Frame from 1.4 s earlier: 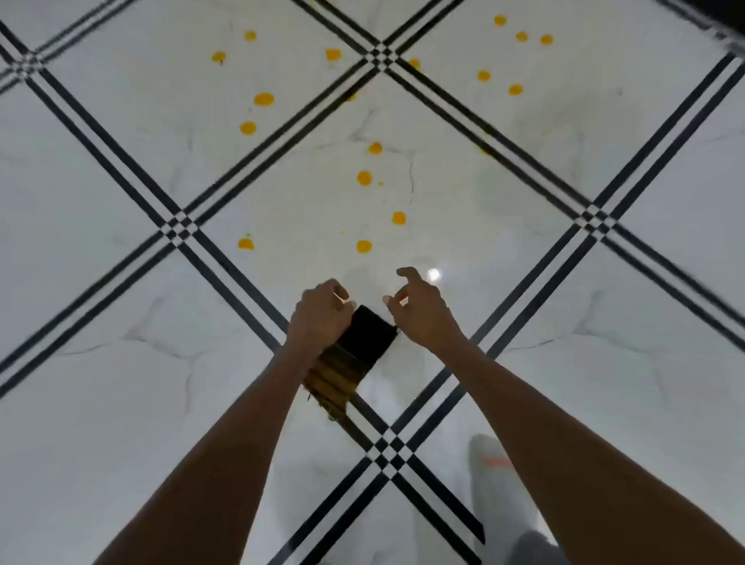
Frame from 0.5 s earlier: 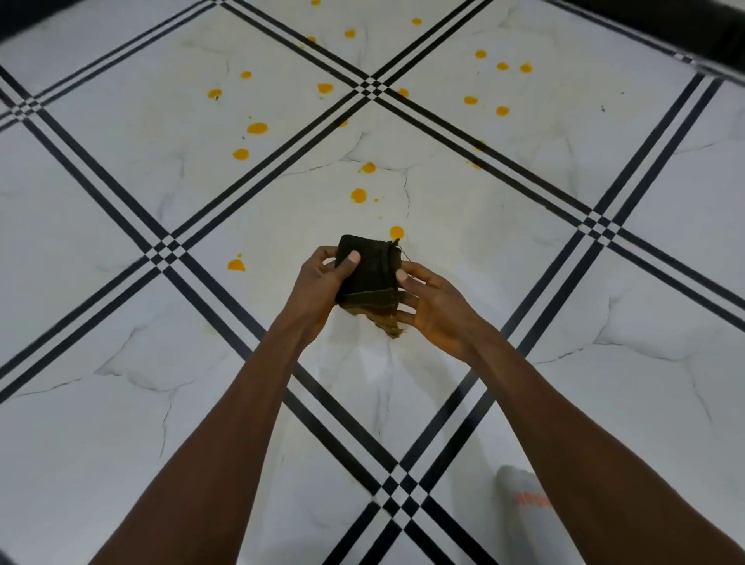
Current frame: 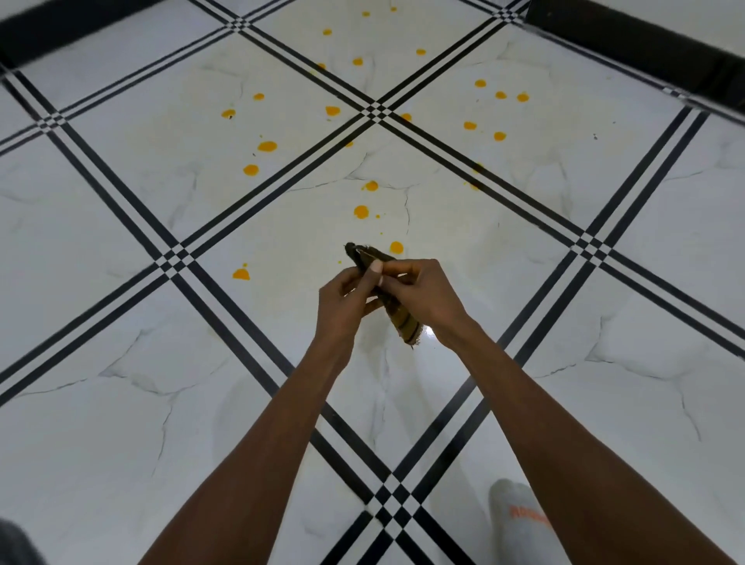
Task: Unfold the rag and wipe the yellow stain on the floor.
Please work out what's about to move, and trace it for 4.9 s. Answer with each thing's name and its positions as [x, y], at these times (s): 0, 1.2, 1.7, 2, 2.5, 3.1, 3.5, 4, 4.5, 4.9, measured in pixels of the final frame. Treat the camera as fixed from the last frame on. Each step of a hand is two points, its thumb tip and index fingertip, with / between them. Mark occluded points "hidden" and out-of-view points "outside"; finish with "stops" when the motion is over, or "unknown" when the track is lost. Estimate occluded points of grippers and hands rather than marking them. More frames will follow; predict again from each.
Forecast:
yellow and dark green plaid rag: [387, 294] [424, 256] [398, 291] [403, 206] [382, 209] [320, 201] [293, 218] [351, 258] [382, 235] [380, 152]
left hand: [375, 266]/[380, 270] [313, 281]/[314, 278] [313, 289]/[307, 265] [320, 291]/[306, 262] [317, 289]/[304, 260] [291, 291]/[280, 265] [211, 299]/[190, 285] [211, 296]/[190, 286] [219, 294]/[191, 287] [299, 220]/[289, 201]
right hand: [377, 273]/[370, 267] [389, 233]/[385, 228] [378, 293]/[374, 264] [380, 204]/[388, 183] [360, 207]/[364, 183] [294, 203]/[294, 183] [272, 222]/[261, 203] [323, 256]/[324, 231] [358, 230]/[366, 208] [364, 145]/[366, 130]

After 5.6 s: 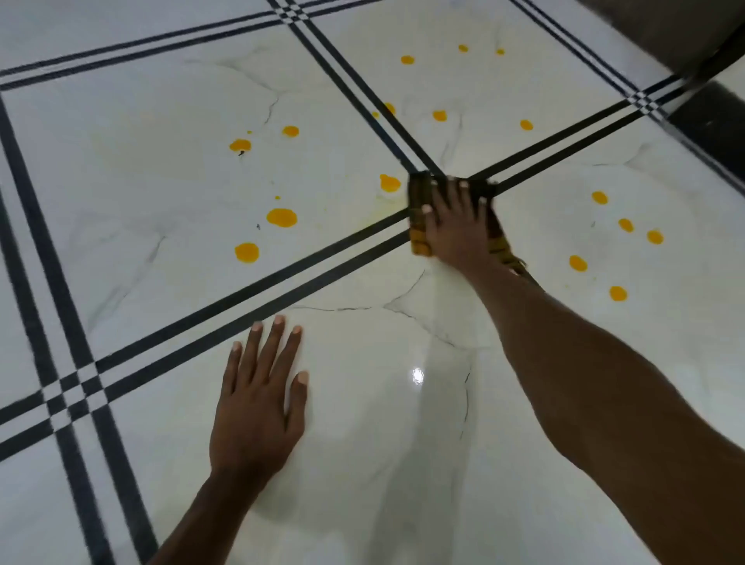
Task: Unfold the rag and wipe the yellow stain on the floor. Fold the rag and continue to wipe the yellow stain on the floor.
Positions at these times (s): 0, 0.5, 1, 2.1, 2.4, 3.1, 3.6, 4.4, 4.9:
yellow and dark green plaid rag: [455, 219] [387, 240] [369, 285] [535, 388] [550, 378] [512, 423] [538, 439] [730, 352] [576, 386]
left hand: [301, 375]/[292, 328] [297, 374]/[290, 328] [297, 374]/[291, 328] [375, 398]/[357, 352] [423, 429]/[416, 372] [460, 406]/[435, 377] [554, 397]/[546, 368] [622, 316]/[605, 290] [470, 329]/[470, 315]
right hand: [429, 204]/[437, 182] [353, 235]/[354, 207] [332, 290]/[331, 251] [512, 377]/[513, 335] [517, 371]/[520, 331] [503, 418]/[490, 383] [587, 403]/[568, 369] outside [571, 368]/[568, 353]

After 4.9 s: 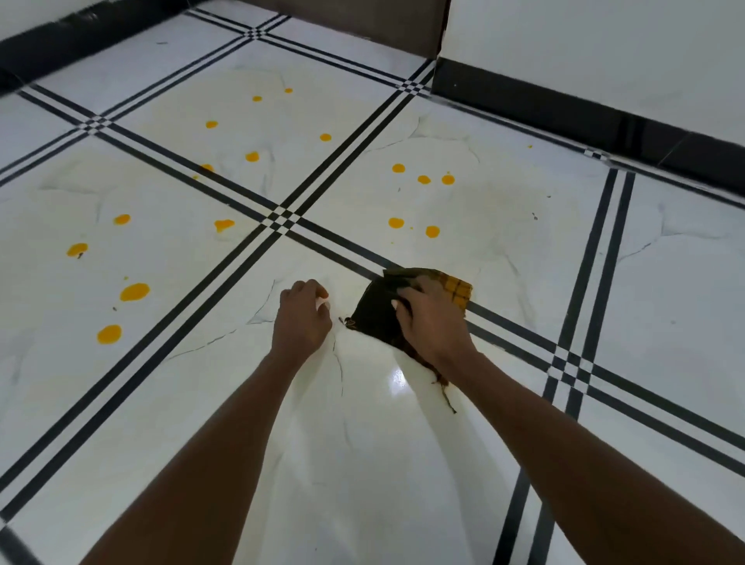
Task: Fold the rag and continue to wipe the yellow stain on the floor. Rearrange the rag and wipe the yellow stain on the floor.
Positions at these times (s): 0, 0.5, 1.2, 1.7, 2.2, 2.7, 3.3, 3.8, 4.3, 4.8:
yellow and dark green plaid rag: [411, 312] [435, 243] [452, 225] [435, 185] [433, 186] [433, 184] [419, 181] [426, 228] [412, 238] [398, 180]
left hand: [323, 309]/[320, 298] [336, 268]/[331, 242] [335, 236]/[331, 214] [336, 237]/[332, 212] [334, 237]/[330, 212] [334, 236]/[330, 212] [335, 236]/[329, 214] [334, 237]/[331, 217] [392, 217]/[383, 224] [407, 151]/[408, 152]
right hand: [398, 301]/[399, 291] [413, 239]/[423, 217] [433, 228]/[434, 205] [421, 185]/[418, 166] [416, 188]/[414, 167] [417, 183]/[417, 164] [400, 179]/[405, 161] [411, 230]/[407, 207] [403, 235]/[403, 213] [413, 171]/[402, 164]

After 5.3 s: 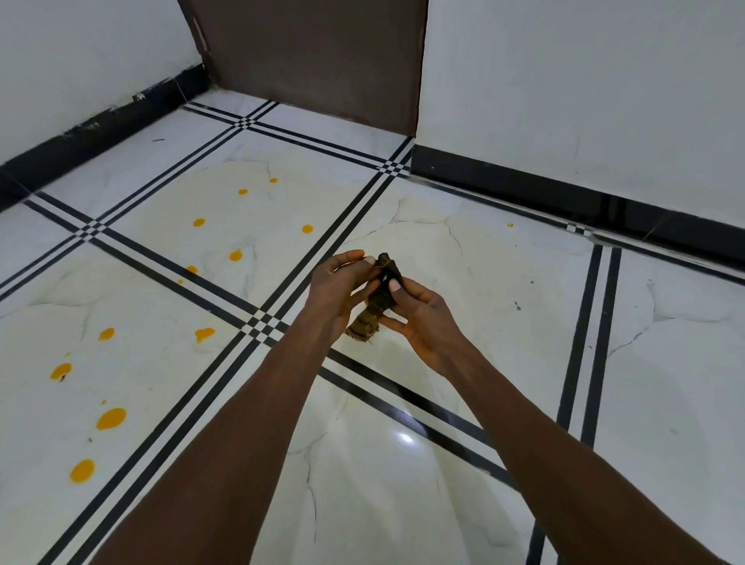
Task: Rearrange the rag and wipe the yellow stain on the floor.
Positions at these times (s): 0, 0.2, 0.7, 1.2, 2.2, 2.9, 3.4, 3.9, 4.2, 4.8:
yellow and dark green plaid rag: [376, 297] [380, 300] [367, 298] [377, 314] [365, 275] [373, 282] [368, 270] [357, 276] [362, 276] [357, 263]
left hand: [372, 263]/[366, 255] [367, 270]/[367, 257] [383, 234]/[380, 218] [332, 238]/[325, 235] [340, 264]/[342, 265] [295, 233]/[305, 253] [341, 261]/[314, 221] [348, 266]/[343, 247] [331, 266]/[328, 249] [319, 226]/[324, 237]
right hand: [395, 285]/[385, 276] [403, 281]/[390, 279] [377, 290]/[390, 246] [371, 266]/[363, 270] [371, 223]/[370, 236] [415, 235]/[404, 239] [384, 239]/[391, 209] [402, 273]/[394, 242] [395, 257]/[395, 241] [391, 233]/[392, 238]

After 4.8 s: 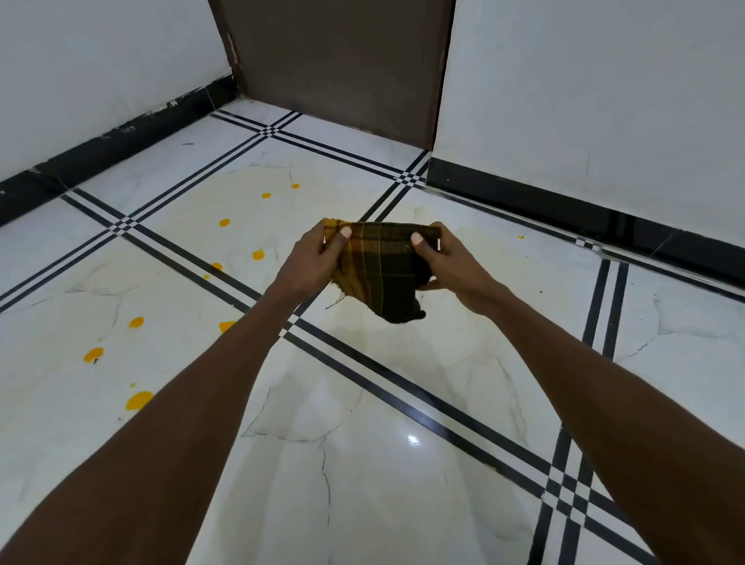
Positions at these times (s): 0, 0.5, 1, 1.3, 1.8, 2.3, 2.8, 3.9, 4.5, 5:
yellow and dark green plaid rag: [381, 263] [375, 275] [372, 273] [361, 280] [314, 294] [72, 268] outside [128, 427] [152, 399] [168, 346]
left hand: [348, 228]/[351, 239] [351, 244]/[332, 230] [344, 257]/[342, 246] [334, 266]/[331, 243] [277, 277]/[272, 260] outside outside [48, 361]/[61, 354] [66, 345]/[76, 328] [51, 335]/[60, 314]
right hand: [414, 237]/[413, 242] [408, 269]/[415, 239] [399, 249]/[398, 243] [389, 267]/[406, 235] [337, 281]/[345, 286] [164, 198]/[160, 200] outside [115, 401]/[149, 380] [126, 398]/[160, 366] [145, 351]/[162, 327]

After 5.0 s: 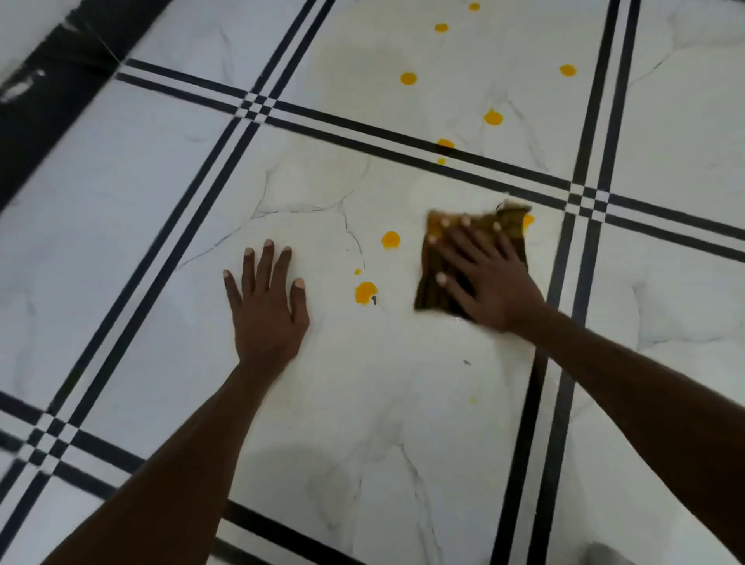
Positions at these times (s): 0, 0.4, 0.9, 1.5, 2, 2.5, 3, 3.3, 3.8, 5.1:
yellow and dark green plaid rag: [473, 263] [402, 309] [490, 321] [410, 399] [382, 312] [455, 275] [510, 280] [472, 203] [461, 160] [411, 216]
left hand: [293, 281]/[280, 251] [294, 281]/[283, 244] [294, 281]/[282, 245] [294, 279]/[280, 245] [293, 280]/[281, 245] [295, 280]/[283, 245] [321, 257]/[307, 232] [359, 245]/[350, 210] [361, 240]/[350, 204] [351, 220]/[332, 214]
right hand: [444, 277]/[437, 242] [382, 335]/[367, 295] [453, 328]/[456, 284] [371, 428]/[363, 374] [361, 336]/[348, 295] [418, 280]/[432, 243] [478, 287]/[490, 247] [443, 206]/[453, 180] [432, 164]/[440, 137] [395, 218]/[380, 197]

